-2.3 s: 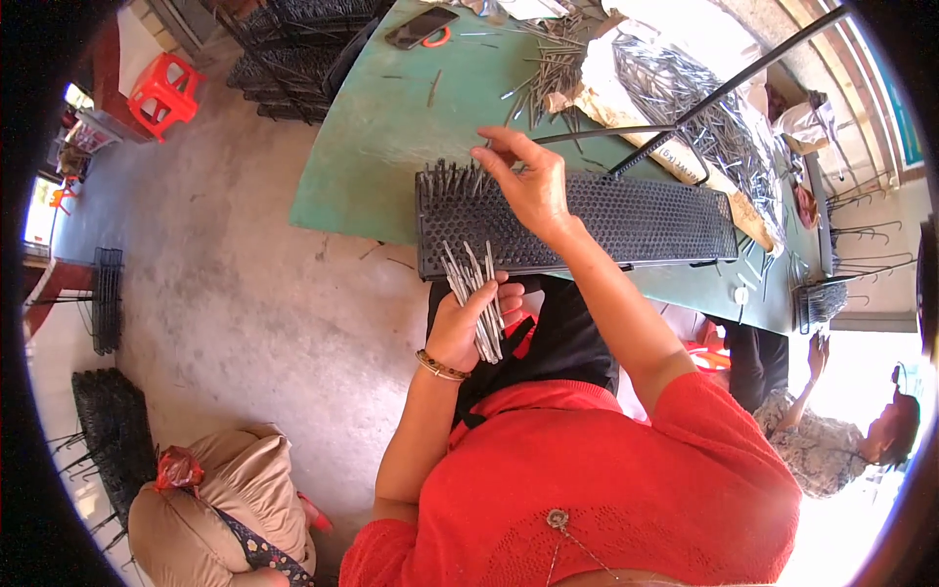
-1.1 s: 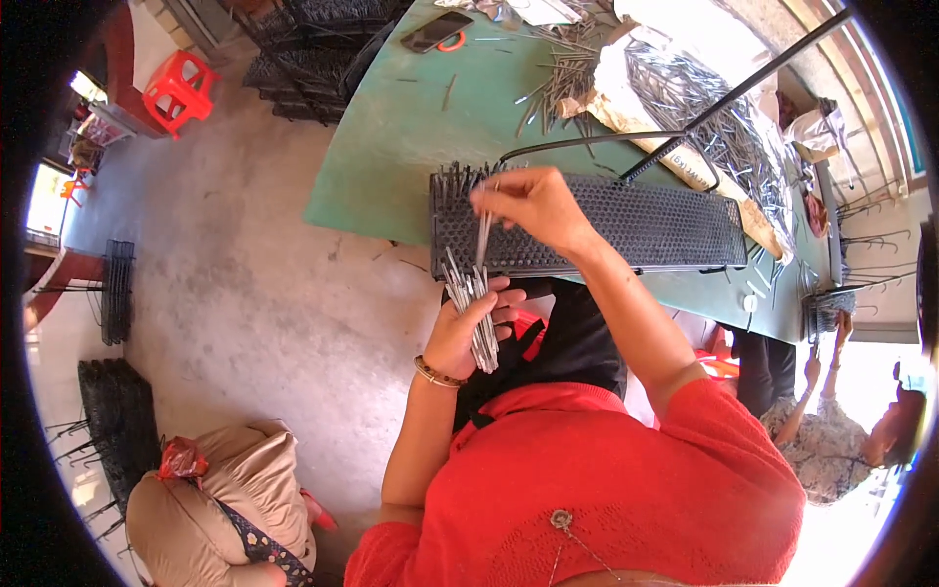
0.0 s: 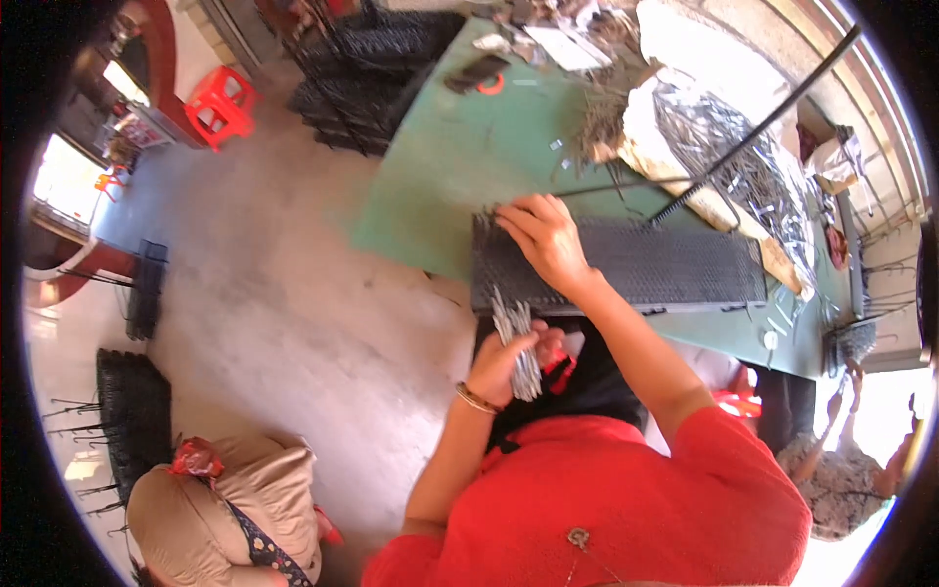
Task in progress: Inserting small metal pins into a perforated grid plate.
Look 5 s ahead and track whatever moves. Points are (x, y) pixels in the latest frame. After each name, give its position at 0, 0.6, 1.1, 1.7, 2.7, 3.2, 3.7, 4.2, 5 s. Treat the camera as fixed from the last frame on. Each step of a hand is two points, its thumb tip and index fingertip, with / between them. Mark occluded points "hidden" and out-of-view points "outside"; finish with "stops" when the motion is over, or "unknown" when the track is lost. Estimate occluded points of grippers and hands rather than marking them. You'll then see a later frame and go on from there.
bundle of metal pins: (518, 345) (520, 345) (516, 352) (550, 348) (562, 348) (568, 350) (570, 352) stops
left hand: (530, 335)/(541, 326) (533, 335)/(545, 326) (528, 336)/(539, 324) (563, 336)/(572, 324) (577, 338)/(585, 331) (584, 341)/(592, 338) (588, 343)/(596, 341) stops
right hand: (507, 227)/(505, 211) (501, 229)/(501, 214) (515, 264)/(514, 255) (565, 295)/(556, 298) (578, 297)/(569, 311) (577, 299)/(565, 299) (578, 303)/(567, 307) (579, 309)/(574, 314) (583, 304)/(579, 313)

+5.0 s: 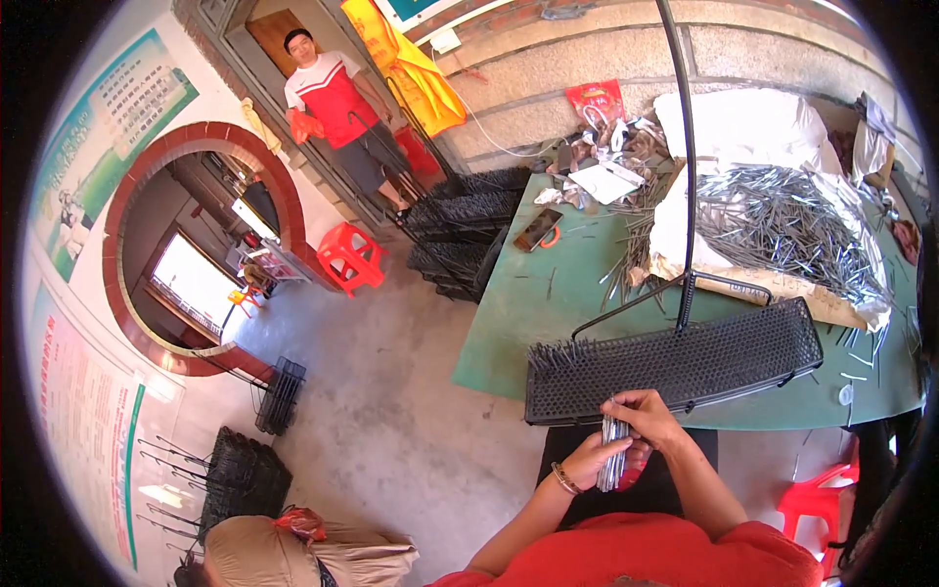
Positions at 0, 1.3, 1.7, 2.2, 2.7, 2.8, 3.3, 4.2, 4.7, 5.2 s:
few thin metal pins: hidden hidden hidden (626, 413) (637, 380) (640, 365) (607, 330) hidden hidden hidden
left hand: (626, 440)/(638, 437) (630, 441)/(642, 438) (630, 441)/(641, 437) (631, 447)/(643, 444) (626, 445)/(637, 441) (622, 440)/(633, 436) (610, 423)/(621, 418) stops
right hand: (607, 407)/(609, 415) (611, 411)/(612, 416) (612, 406)/(614, 413) (623, 396)/(622, 405) (646, 358)/(643, 363) (648, 344)/(646, 349) (609, 321)/(616, 315) (600, 336)/(604, 326) stops

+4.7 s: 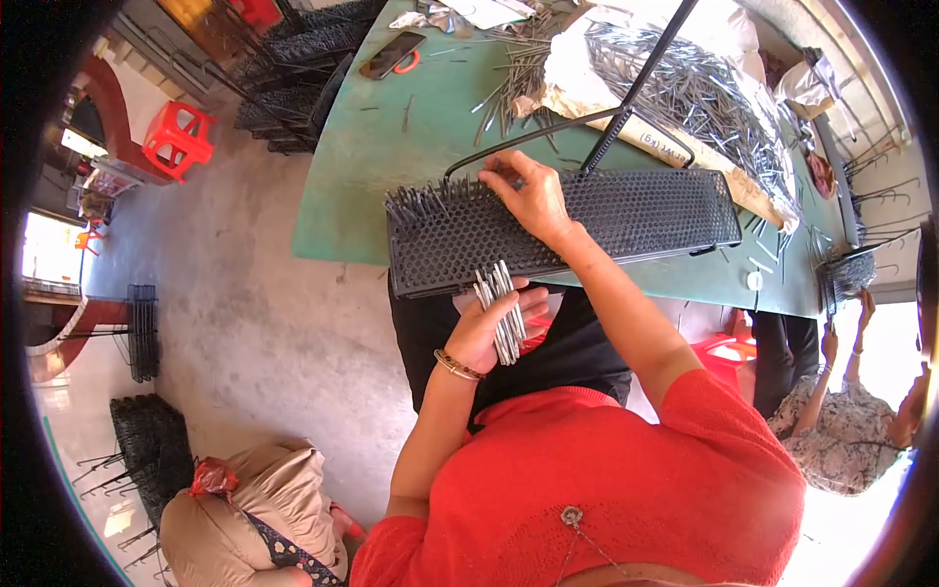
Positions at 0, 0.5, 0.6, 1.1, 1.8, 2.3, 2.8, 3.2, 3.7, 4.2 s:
few thin metal pins: hidden hidden hidden (504, 260) (517, 167) (517, 169) (516, 170) hidden hidden hidden
right hand: (487, 176)/(495, 163) (493, 174)/(495, 162) (495, 176)/(496, 164) (502, 254)/(507, 261) (520, 160)/(525, 147) (520, 162)/(526, 148) (522, 164)/(525, 148) (506, 173)/(505, 153) (510, 172)/(516, 154) (514, 180)/(521, 163)

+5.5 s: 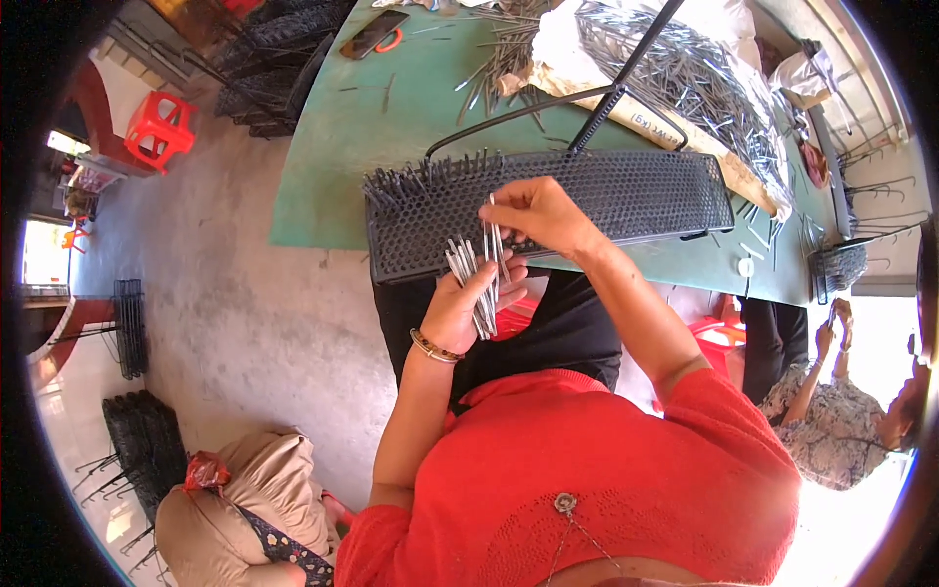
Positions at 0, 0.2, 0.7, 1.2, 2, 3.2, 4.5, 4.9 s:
few thin metal pins: (494, 235) (478, 184) (461, 159) (463, 161) hidden hidden hidden hidden
left hand: (491, 264)/(507, 252) (486, 265)/(500, 253) (487, 277)/(504, 271) stops
right hand: (487, 216)/(494, 225) (484, 157)/(486, 160) (466, 149)/(471, 138) (467, 150)/(472, 137) (467, 157)/(471, 144) (462, 162)/(453, 143) (438, 165)/(434, 139) (439, 175)/(437, 160)

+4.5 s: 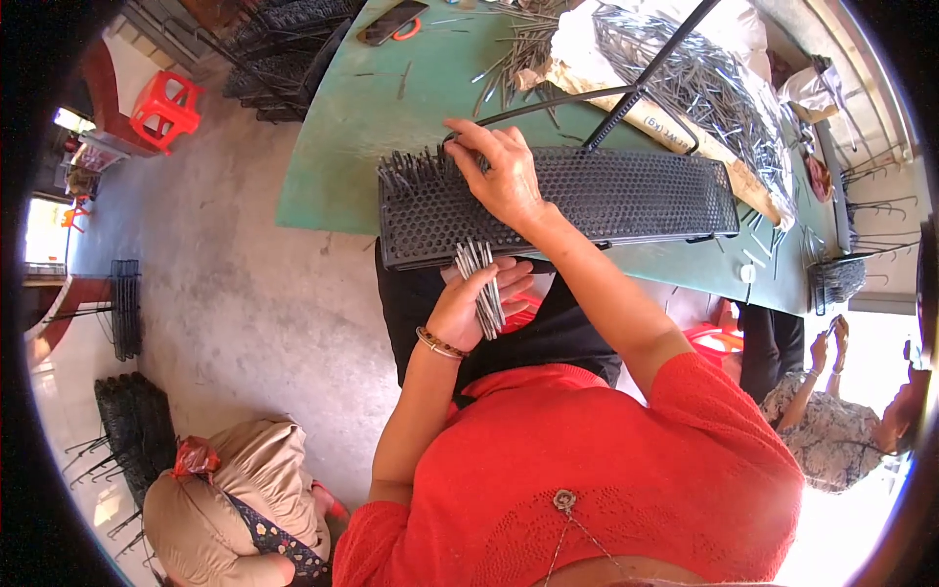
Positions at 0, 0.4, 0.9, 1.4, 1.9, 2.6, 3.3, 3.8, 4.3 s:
bundle of metal pins: (483, 288) (485, 287) (477, 280) (462, 283) (479, 290) (479, 291) (490, 282) stops
few thin metal pins: hidden hidden (477, 244) (487, 193) (459, 155) hidden hidden hidden hidden
left hand: (491, 268)/(511, 263) (498, 273)/(513, 260) (488, 258)/(505, 242) (476, 259)/(489, 243) (490, 265)/(507, 257) (492, 267)/(509, 259) (502, 257)/(523, 252) (497, 267)/(519, 262) (500, 268)/(519, 263)
right hand: (454, 152)/(453, 126) (455, 163)/(454, 147) (479, 233)/(481, 233) (486, 166)/(481, 165) (465, 146)/(467, 132) (465, 160)/(462, 141) (490, 146)/(492, 135) (485, 143)/(489, 128) (480, 161)/(476, 140)

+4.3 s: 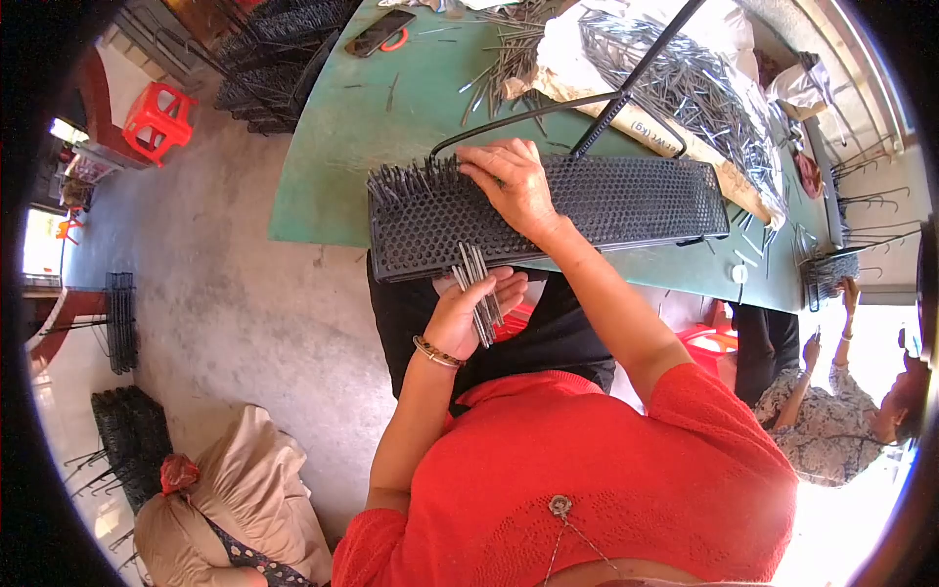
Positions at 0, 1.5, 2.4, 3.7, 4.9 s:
bundle of metal pins: (478, 293) (462, 301) hidden (456, 301) (451, 302)
right hand: (468, 173)/(464, 151) (433, 155)/(440, 146) (431, 173)/(436, 159) (425, 170)/(426, 157) (441, 260)/(447, 259)

